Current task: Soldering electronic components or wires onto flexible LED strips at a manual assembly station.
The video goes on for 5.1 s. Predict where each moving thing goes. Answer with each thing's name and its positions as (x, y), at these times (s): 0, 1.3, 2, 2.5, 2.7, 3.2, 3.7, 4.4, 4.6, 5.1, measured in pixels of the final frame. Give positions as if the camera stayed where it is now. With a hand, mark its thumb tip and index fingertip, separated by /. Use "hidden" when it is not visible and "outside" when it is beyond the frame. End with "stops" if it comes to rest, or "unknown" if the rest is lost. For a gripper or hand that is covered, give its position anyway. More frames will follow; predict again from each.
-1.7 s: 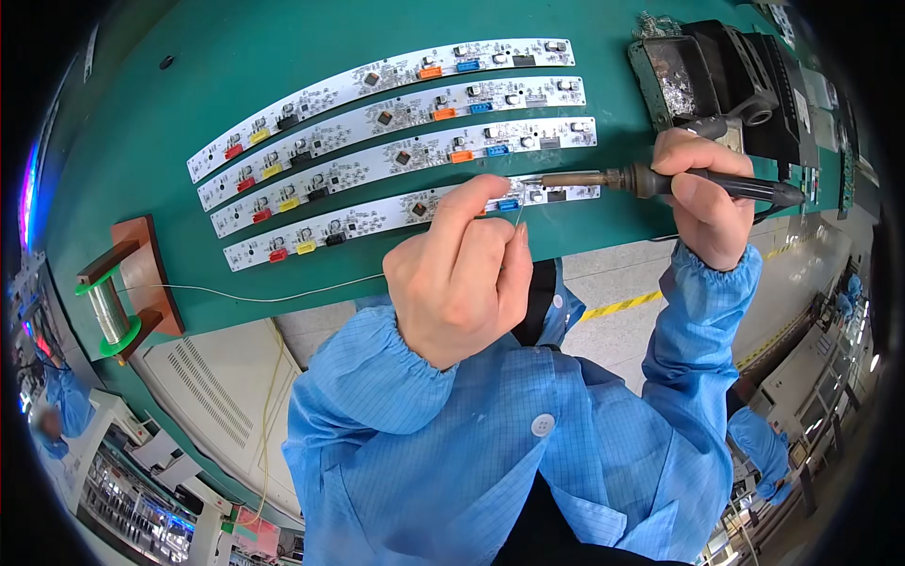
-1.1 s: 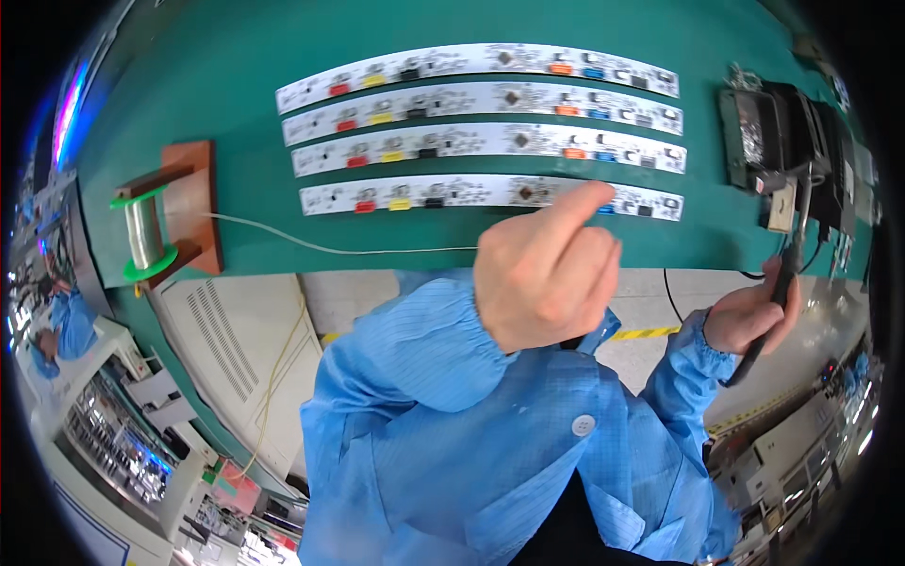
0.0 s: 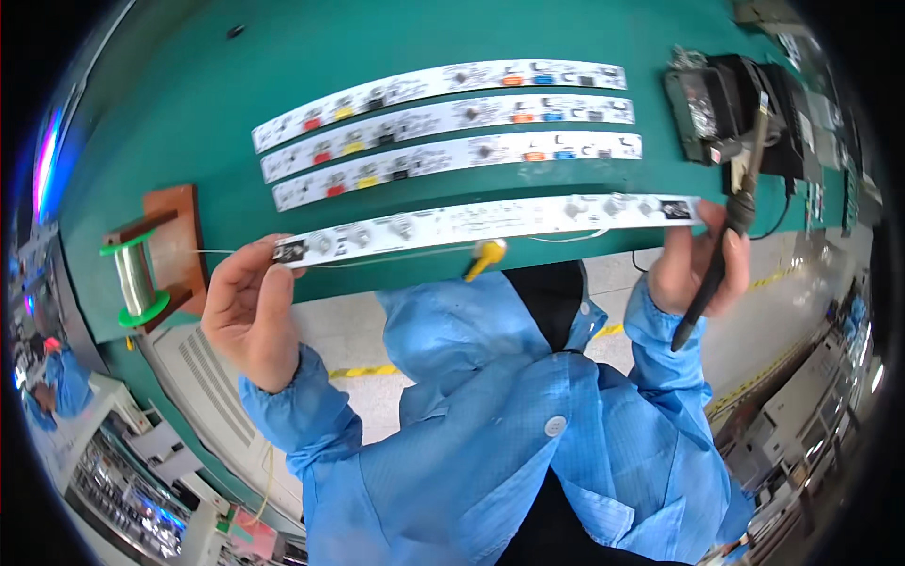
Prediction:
soldering iron: (735, 226) (729, 201) (762, 182) (744, 179) (746, 179) (725, 201) (674, 150) (682, 179) (687, 184) (650, 257)
solder wire: (410, 255) (410, 255) (410, 255) (410, 255) (410, 255) (410, 255) (410, 255) (381, 273) (330, 335) (377, 298)
white LED circuit strip: (488, 219) (505, 188) (538, 162) hidden hidden hidden outside stops
white LED circuit strip: (452, 153) (452, 153) (452, 153) (452, 153) (452, 153) (452, 153) (452, 153) (466, 183) stops
left hand: (273, 273)/(262, 247) (309, 283)/(275, 210) (241, 218)/(234, 185) outside outside outside (233, 159)/(220, 172) (343, 281)/(315, 237) (490, 349)/(493, 304) (589, 338)/(590, 335)
right hand: (679, 217)/(732, 234) (683, 219)/(735, 204) (719, 196)/(765, 176) (708, 195)/(749, 170) (706, 195)/(751, 167) (692, 217)/(728, 188) (630, 163)/(673, 118) (640, 190)/(679, 156) (645, 191)/(685, 162) (621, 327)/(668, 272)

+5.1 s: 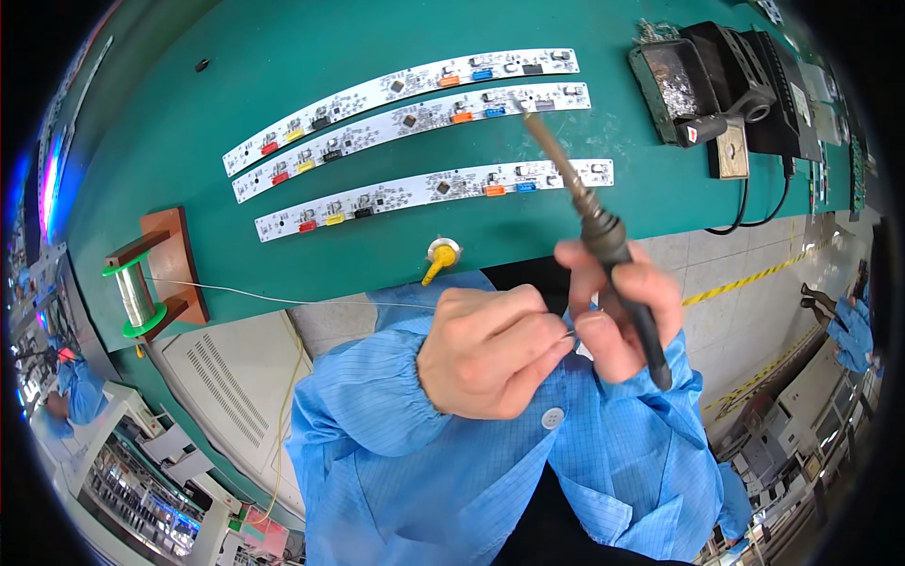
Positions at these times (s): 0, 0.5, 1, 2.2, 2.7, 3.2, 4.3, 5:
soldering iron: (611, 252) (681, 177) (673, 176) (709, 210) (651, 172) (696, 195) (712, 171) (693, 173)
solder wire: (353, 301) (336, 275) (338, 271) (333, 281) (342, 277) stops
white LED circuit strip: (431, 188) (431, 188) (431, 188) (431, 188) (431, 186) (455, 201) (444, 199) (453, 190)
left hand: (556, 340)/(554, 337) (515, 231)/(511, 230) (521, 213)/(512, 216) (504, 260)/(503, 243) (271, 236)/(257, 223) (230, 247)/(226, 227) (263, 287)/(234, 258) (218, 276)/(205, 246)
right hand: (584, 330)/(628, 268) (743, 229)/(689, 167) (684, 169)/(664, 157) (708, 227)/(720, 184) (611, 189)/(639, 148) (640, 206)/(699, 202) (675, 196)/(717, 170) (643, 201)/(703, 170)

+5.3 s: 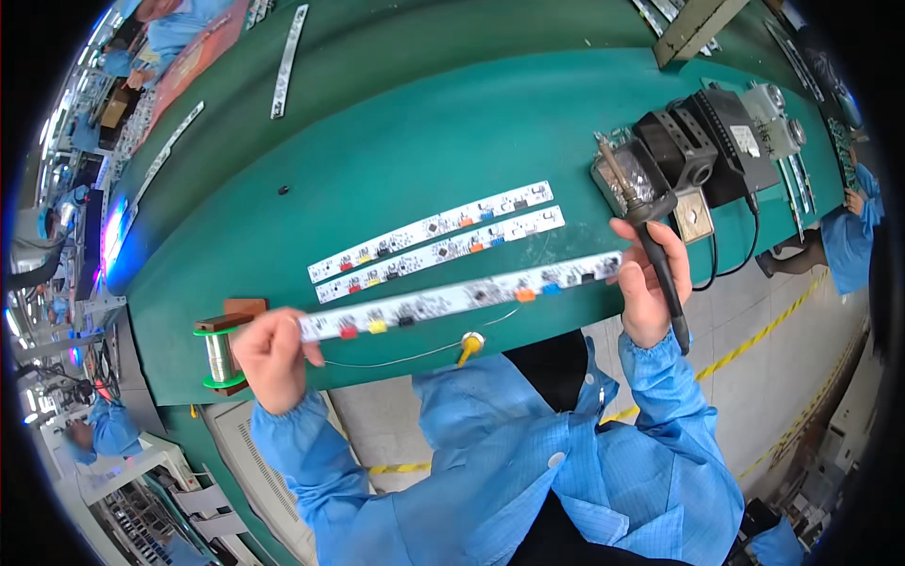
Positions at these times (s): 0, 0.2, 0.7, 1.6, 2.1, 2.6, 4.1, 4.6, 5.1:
soldering iron: (646, 238) (657, 232) (591, 216) (616, 251) (627, 254) (624, 246) (616, 268) (664, 257) (660, 242)
white LED circuit strip: (460, 297) (321, 87) (314, 22) stops
white LED circuit strip: (441, 250) (441, 250) (436, 246) (455, 283) (455, 283) (455, 283) (442, 287) (472, 287) (467, 285)
left hand: (288, 321)/(303, 315) (240, 192)/(259, 179) (305, 291)/(300, 294) (507, 328)/(512, 310) (519, 305)/(510, 305) (519, 304)/(512, 302) (338, 320)/(326, 305) (304, 322)/(303, 306) (342, 343)/(331, 318)
right hand: (621, 263)/(644, 218) (641, 258)/(661, 210) (566, 241)/(582, 190) (631, 286)/(627, 235) (639, 255)/(628, 240) (635, 247)/(618, 233) (599, 267)/(597, 240) (614, 275)/(644, 268) (629, 249)/(651, 225)

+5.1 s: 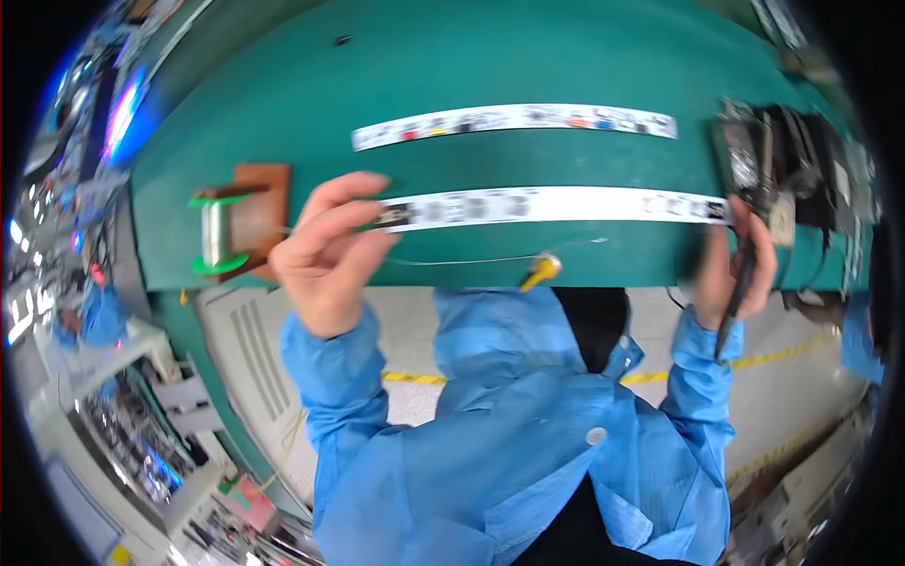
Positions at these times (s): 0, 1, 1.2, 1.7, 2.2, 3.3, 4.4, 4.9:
soldering iron: (754, 233) (769, 234) (779, 237) (765, 243) (779, 255) (776, 237) (683, 197) (714, 222)
white LED circuit strip: (559, 204) (529, 138) outside outside outside outside hidden hidden
white LED circuit strip: (516, 116) (516, 116) (516, 116) (516, 116) (516, 116) (516, 116) (512, 198) (586, 221)
left hand: (382, 241)/(376, 206) (291, 122)/(317, 125) (280, 13)/(306, 8) outside outside (645, 24)/(641, 21) (550, 166)/(568, 153) (608, 184)/(616, 182)
right hand: (720, 226)/(753, 213) (734, 246)/(769, 229) (745, 244)/(781, 233) (730, 252)/(773, 244) (736, 267)/(786, 260) (736, 247)/(779, 235) (659, 211)/(674, 196) (663, 236)/(701, 227)

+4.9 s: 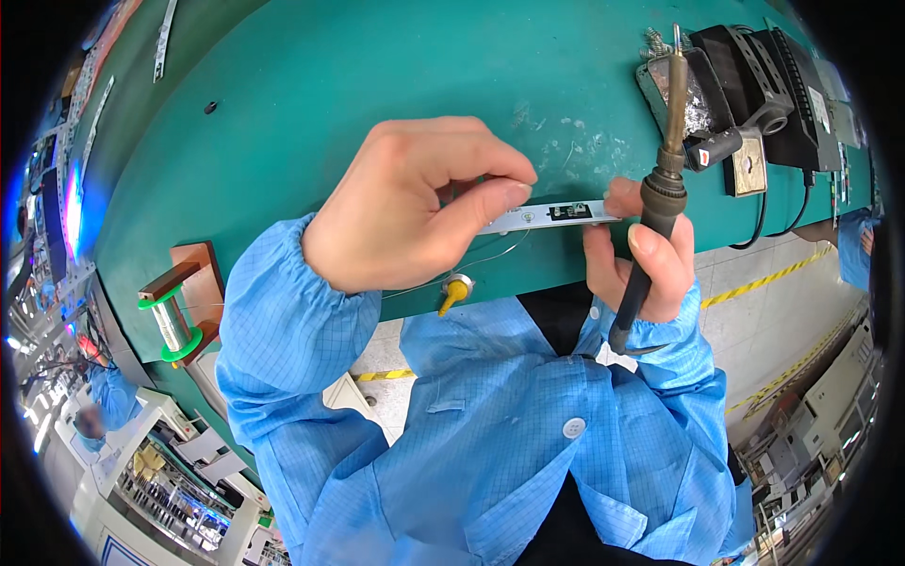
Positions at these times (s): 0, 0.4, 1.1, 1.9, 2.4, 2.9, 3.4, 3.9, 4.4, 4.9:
soldering iron: (662, 201) (662, 199) (663, 197) (662, 191) (630, 166) (606, 146) (617, 136) (619, 206) (680, 160) (665, 189)
solder wire: (399, 293) (399, 293) (399, 293) (399, 293) (399, 293) (399, 293) (310, 312) (357, 314) (336, 307) (340, 305)
white LED circuit strip: (506, 221) (547, 215) (555, 213) (550, 211) (356, 237) (363, 206) (413, 190) stops
left hand: (506, 188)/(517, 183) (524, 205)/(529, 202) (530, 206)/(533, 197) (509, 235)/(536, 203) (508, 216)/(524, 197) (510, 180)/(513, 169) (510, 251)/(515, 245) (551, 295)/(558, 282) (506, 243)/(492, 253) (506, 230)/(492, 246)
right hand: (604, 219)/(634, 222) (602, 218)/(636, 218) (606, 218)/(633, 215) (600, 211)/(644, 207) (586, 201)/(615, 177) (573, 172)/(587, 115) (574, 157)/(599, 109) (580, 266)/(619, 213) (714, 223)/(693, 151) (685, 193)/(660, 169)

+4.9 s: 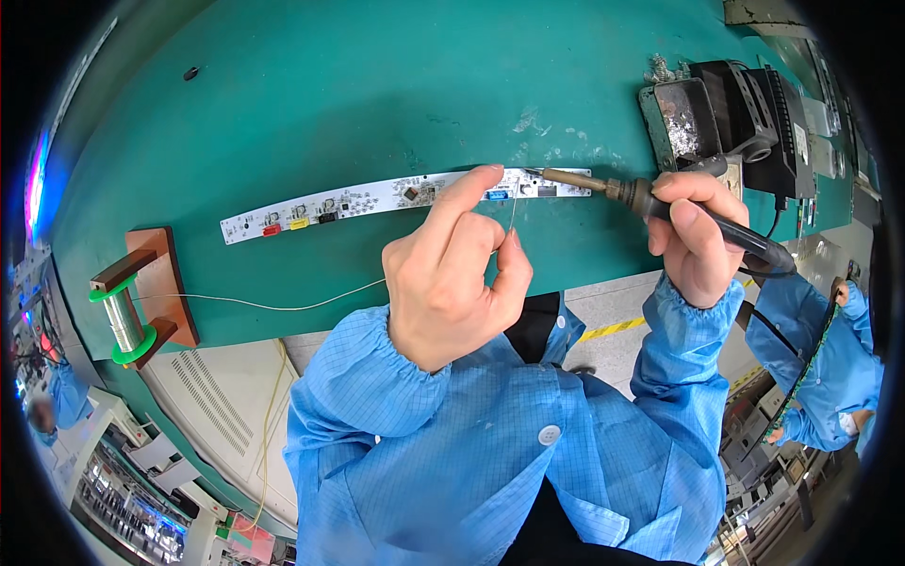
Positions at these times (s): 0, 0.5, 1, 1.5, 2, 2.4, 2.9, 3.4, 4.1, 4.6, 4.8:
soldering iron: (662, 205) (655, 196) (652, 194) (685, 208) (706, 274) (702, 235) (678, 208) (639, 180) (668, 198) (678, 206) (669, 193)
solder wire: (311, 306) (312, 304) (309, 308) (299, 318) (303, 326) (306, 310) (302, 323) (324, 317) stops
white LED circuit strip: (403, 192) (403, 192) (403, 192) (403, 192) (403, 192) (403, 192) (403, 192) (403, 192) (412, 206) (409, 220) (416, 215)
left hand: (499, 234)/(487, 249) (501, 227)/(489, 242) (501, 226)/(490, 241) (485, 227)/(481, 240) (487, 219)/(479, 230) (494, 232)/(484, 243) (483, 275)/(484, 267) (216, 241)/(210, 222) (243, 284)/(223, 259) (245, 305)/(227, 279) (224, 294)/(211, 272)
right hand: (681, 210)/(658, 186) (669, 198)/(643, 181) (671, 194)/(643, 175) (666, 195)/(645, 175) (692, 283)/(703, 238) (687, 269)/(707, 219) (637, 231)/(685, 193) (597, 204)/(639, 155) (623, 199)/(664, 169) (631, 199)/(687, 162) (616, 208)/(671, 167)

